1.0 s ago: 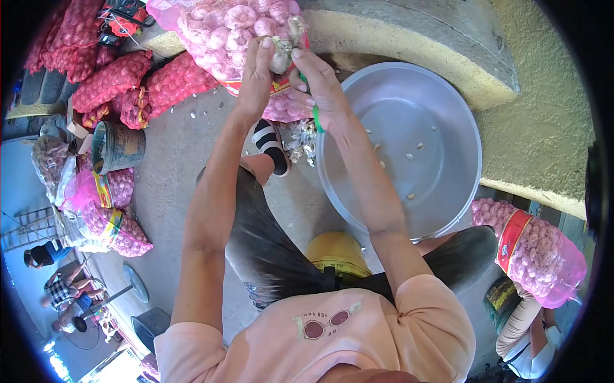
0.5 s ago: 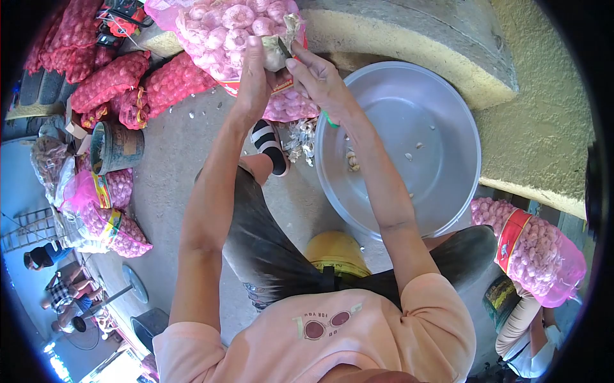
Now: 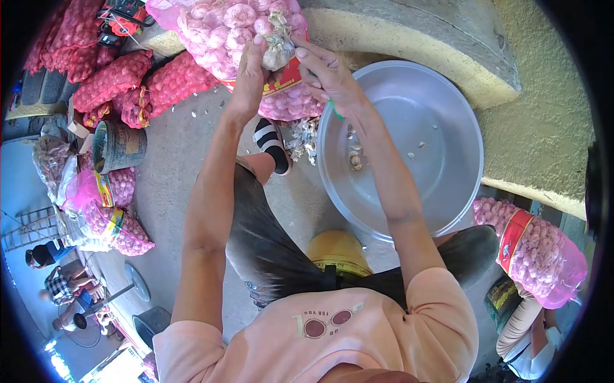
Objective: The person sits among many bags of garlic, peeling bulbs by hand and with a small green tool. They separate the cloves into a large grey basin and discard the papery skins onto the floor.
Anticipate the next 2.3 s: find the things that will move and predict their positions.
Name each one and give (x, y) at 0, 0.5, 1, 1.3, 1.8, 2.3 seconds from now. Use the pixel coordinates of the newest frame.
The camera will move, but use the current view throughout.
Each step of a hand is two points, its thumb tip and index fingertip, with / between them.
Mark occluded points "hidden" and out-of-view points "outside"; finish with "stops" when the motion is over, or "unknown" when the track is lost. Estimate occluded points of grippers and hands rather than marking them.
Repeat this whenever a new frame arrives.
garlic bulb: (276, 52) (282, 50) (283, 51) (282, 52) (284, 49) (256, 43)
small green-handled knife: (332, 103) (332, 102) (334, 97) (335, 98) (310, 95) (317, 122)
papery garlic stem and skin: (279, 22) (289, 21) (292, 22) (293, 22) (315, 18) (318, 82)
left hand: (255, 35)/(272, 46) (261, 38)/(290, 43) (262, 37)/(290, 44) (270, 36)/(281, 45) (288, 51)/(274, 39) (242, 36)/(263, 36)
right hand: (305, 52)/(294, 38) (297, 54)/(286, 43) (309, 56)/(292, 47) (304, 56)/(293, 43) (307, 38)/(296, 32) (311, 87)/(308, 100)

